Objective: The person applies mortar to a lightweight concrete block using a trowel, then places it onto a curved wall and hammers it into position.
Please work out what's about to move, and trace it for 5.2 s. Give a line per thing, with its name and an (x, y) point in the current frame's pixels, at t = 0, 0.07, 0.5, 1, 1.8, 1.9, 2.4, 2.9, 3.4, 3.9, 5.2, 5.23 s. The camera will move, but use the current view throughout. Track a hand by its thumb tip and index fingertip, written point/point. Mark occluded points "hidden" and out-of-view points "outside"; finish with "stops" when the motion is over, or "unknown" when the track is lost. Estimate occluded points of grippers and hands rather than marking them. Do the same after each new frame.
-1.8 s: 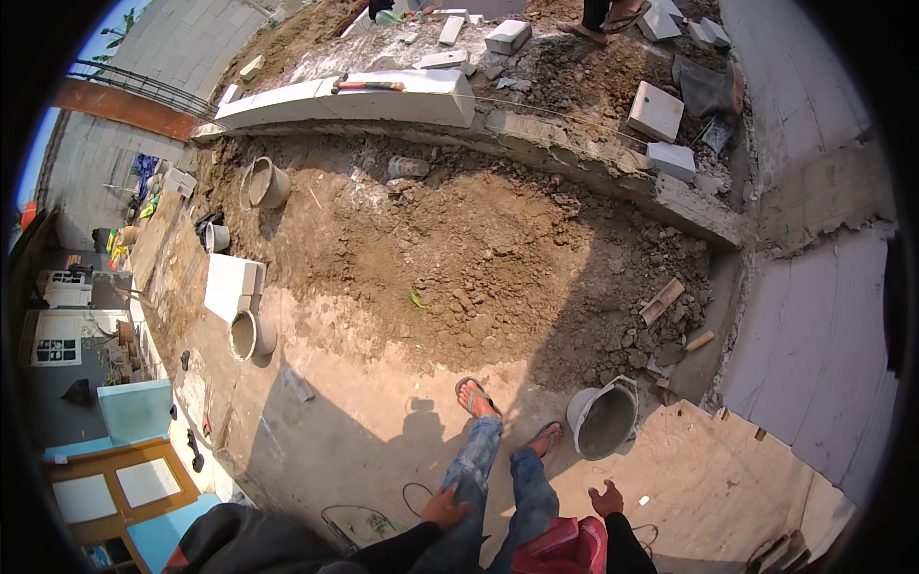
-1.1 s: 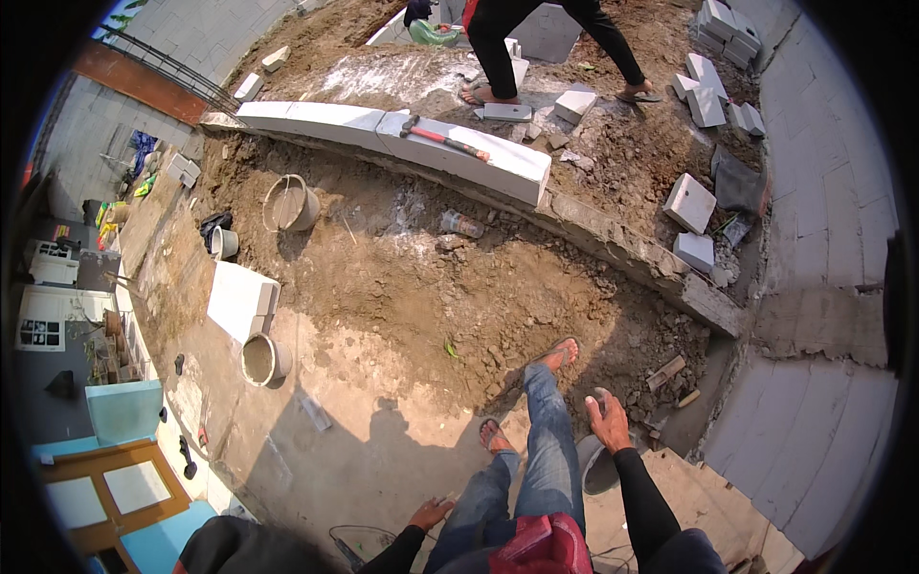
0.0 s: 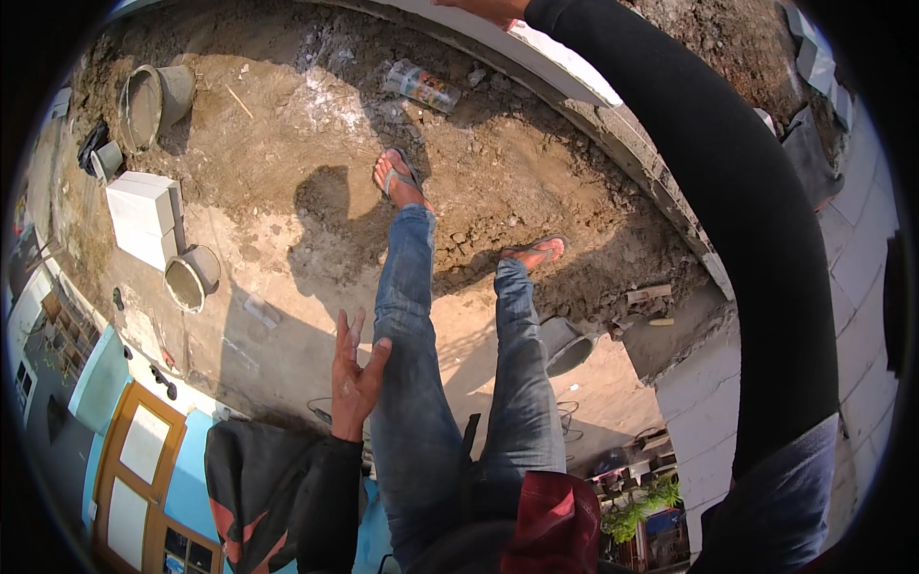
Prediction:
hammer with red and black handle: hidden hidden hidden hidden (646, 52) (647, 56) (656, 102) (648, 109) outside outside outside outside
left hand: (387, 342)/(357, 310) (381, 316)/(347, 279) (462, 50)/outside outside (491, 16)/outside (497, 24)/outside (449, 7)/outside (474, 25)/outside (503, 36)/(530, 0) (498, 138)/(515, 92) (340, 392)/(341, 370) (338, 393)/(338, 370)
right hand: outside outside (731, 34)/(717, 12) (694, 97)/(680, 70) (674, 81)/(678, 69) (678, 81)/(682, 71) (680, 191)/(692, 175) (673, 192)/(685, 171) outside outside (463, 456)/(466, 452) (451, 454)/(455, 448)

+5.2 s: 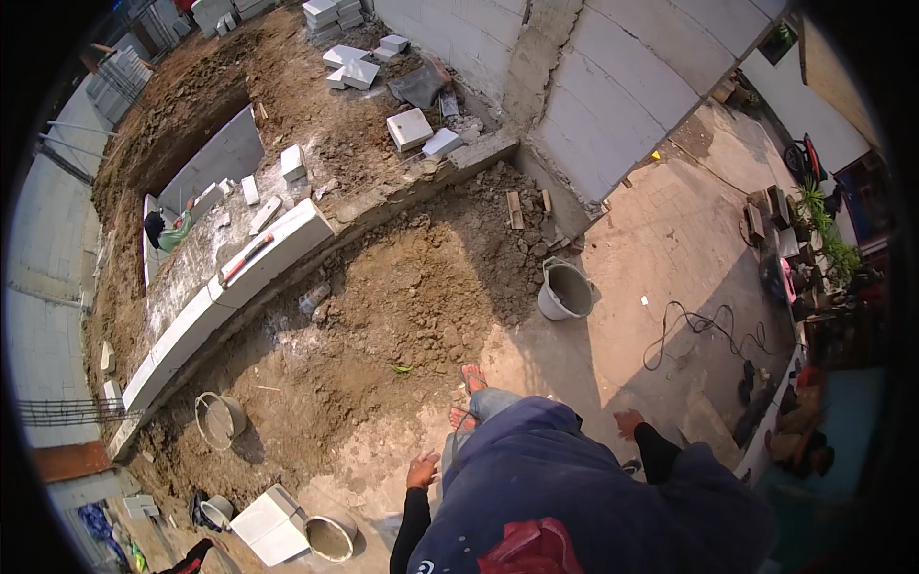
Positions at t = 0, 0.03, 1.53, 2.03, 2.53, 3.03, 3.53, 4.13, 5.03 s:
steel trowel with wooden handle: (547, 212) (547, 212) (547, 212) (556, 232) (525, 194) (451, 310) (320, 402) (216, 474) (227, 532)
left hand: (434, 456)/(429, 450) (433, 458)/(427, 452) (527, 440)/(529, 476) (544, 452)/(543, 477) (538, 430)/(536, 470) (490, 454)/(487, 465) (448, 515)/(449, 516) (424, 565)/(440, 559) (298, 537)/(316, 530)
right hand: (613, 416)/(619, 414) (601, 426)/(606, 423) (549, 230)/(551, 237) (571, 225)/(570, 230) (551, 224)/(553, 224) (482, 284)/(481, 274) (499, 327)/(503, 319) (276, 424)/(279, 413) (267, 497)/(269, 489)

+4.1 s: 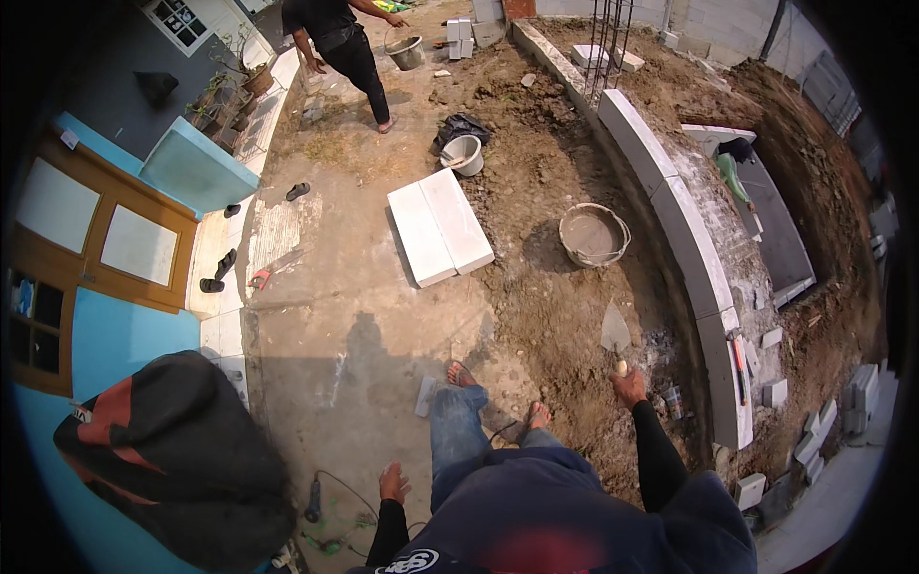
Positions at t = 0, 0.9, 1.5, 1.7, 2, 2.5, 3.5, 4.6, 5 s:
steel trowel with wooden handle: (616, 340) (515, 253) (491, 221) (486, 224) (487, 229) (496, 232) (472, 175) (578, 239) (570, 231)
white lightweight concrete block: (457, 220) (457, 220) (460, 241) (461, 244) (463, 254) (465, 240) (446, 196) (437, 199) (436, 193)
left hand: (397, 461)/(392, 463) (438, 281)/(439, 301) (452, 267)/(460, 280) (450, 266)/(456, 276) (448, 271)/(455, 281) (460, 272)/(468, 289) (439, 220)/(420, 183) (417, 189)/(412, 158) (423, 181)/(413, 153)
right hand: (609, 377)/(615, 381) (503, 275)/(510, 281) (480, 237)/(490, 238) (475, 239)/(487, 242) (477, 242)/(485, 249) (490, 244)/(496, 255) (455, 183)/(460, 204) (568, 245)/(567, 256) (564, 241)/(558, 249)

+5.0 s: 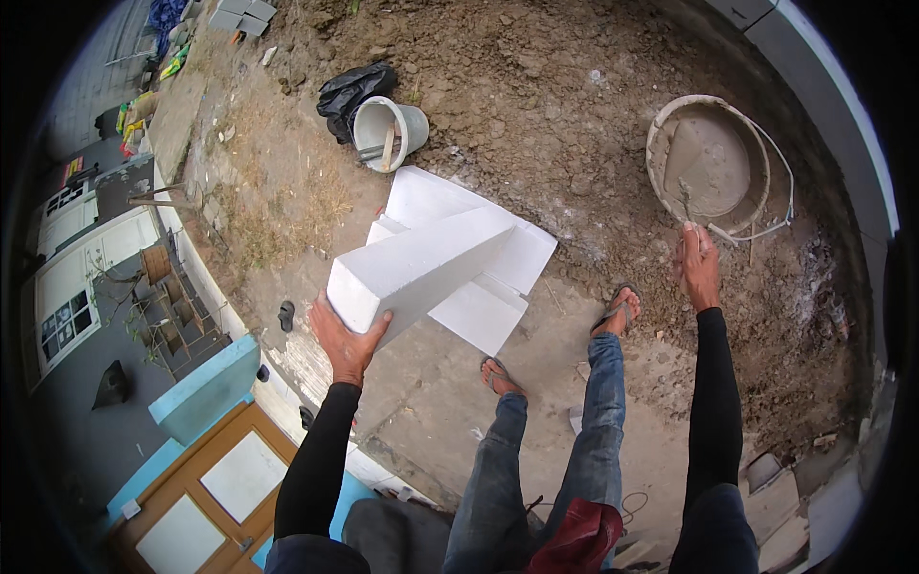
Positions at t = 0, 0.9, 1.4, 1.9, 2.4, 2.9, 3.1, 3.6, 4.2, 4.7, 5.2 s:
steel trowel with wooden handle: (681, 191) (457, 253) (526, 300) (462, 288) (446, 301) (432, 303) (446, 298) (475, 272) (465, 276) (470, 309) (429, 297)
white lightweight concrete block: (416, 270) (389, 274) (421, 273) (418, 283) stops
left hand: (385, 316)/(325, 290) (392, 312)/(332, 281) (417, 321)/(353, 284) (409, 333)/(353, 290) stops
right hand: (683, 226)/(678, 241) (465, 322)/(471, 301) (526, 355)/(536, 341) (514, 305)/(520, 317) (503, 313)/(506, 328) (491, 321)/(497, 309) (499, 316)/(510, 302) (515, 289)/(526, 283) (506, 319)/(513, 319) (518, 330)/(525, 332) (486, 309)/(497, 313)

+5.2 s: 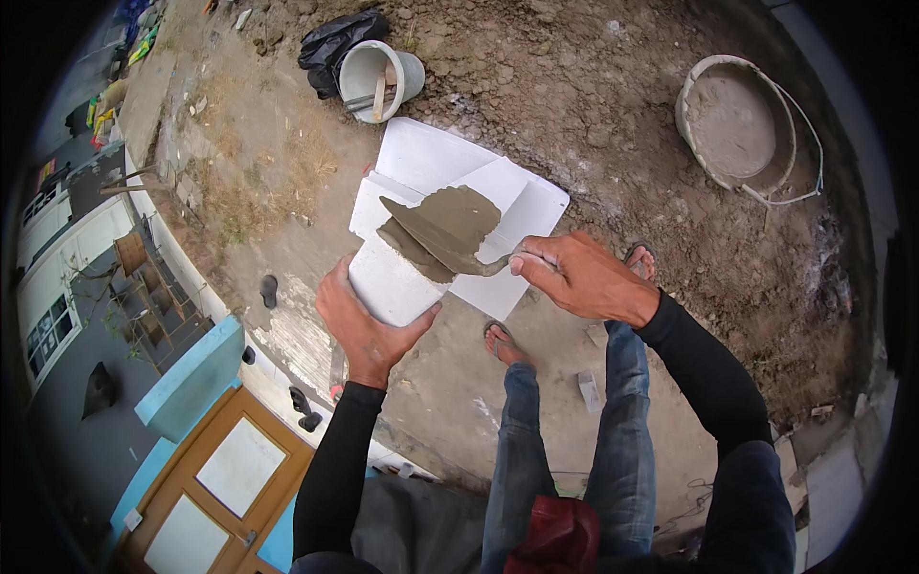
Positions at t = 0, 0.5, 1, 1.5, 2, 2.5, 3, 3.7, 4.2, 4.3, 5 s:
steel trowel with wooden handle: (454, 254) (490, 236) (503, 220) (738, 148) (731, 150) (613, 159) (517, 227) (513, 193) (612, 203) (690, 169) (728, 143)
white lightweight concrete block: (434, 240) (433, 240) (435, 236) (441, 230) (440, 231) (435, 235) (435, 237) (436, 240) (443, 233) (446, 227) (447, 225)
left hand: (426, 304)/(355, 255) (420, 306)/(350, 256) (418, 307)/(347, 257) (407, 307)/(337, 258) (407, 310)/(334, 260) (412, 316)/(342, 263) (416, 318)/(343, 263) (408, 325)/(334, 263) (412, 317)/(342, 262) stops
right hand: (530, 267)/(536, 272) (550, 274)/(552, 272) (546, 243)/(553, 242) (730, 186)/(739, 200) (732, 177)/(724, 192) (617, 216)/(620, 210) (559, 282)/(566, 276) (542, 202)/(541, 205) (652, 233)/(652, 235) (707, 218)/(712, 222) (734, 191)/(721, 199)

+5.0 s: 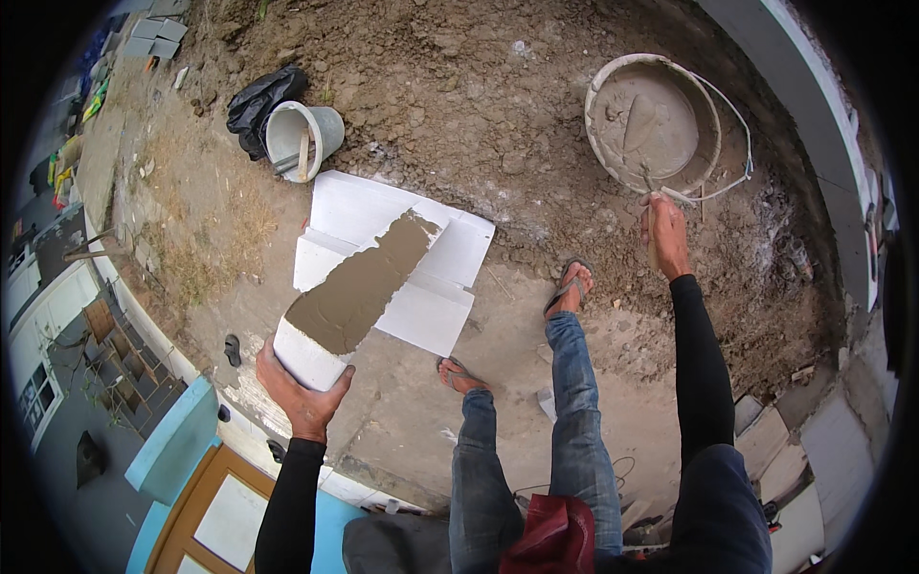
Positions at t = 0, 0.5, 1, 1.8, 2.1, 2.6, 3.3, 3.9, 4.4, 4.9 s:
steel trowel with wooden handle: (640, 148) (463, 214) (485, 215) (449, 222) (438, 235) (441, 221) (464, 233) (476, 235) (443, 264) (456, 275)
white lightweight concrete block: (362, 287) (353, 297) (358, 299) stops
left hand: (344, 371)/(276, 335) (339, 385)/(255, 346) (345, 388)/(261, 345) (343, 402)/(253, 366) (346, 393)/(260, 353) unknown
right hand: (651, 197)/(640, 206) (473, 251)/(481, 246) (505, 239)/(510, 242) (472, 223)/(471, 240) (472, 236)/(477, 254) (464, 223)/(468, 245) (484, 238)/(495, 253) (494, 237)/(501, 255) (492, 267)/(501, 286) (492, 277)/(499, 297)

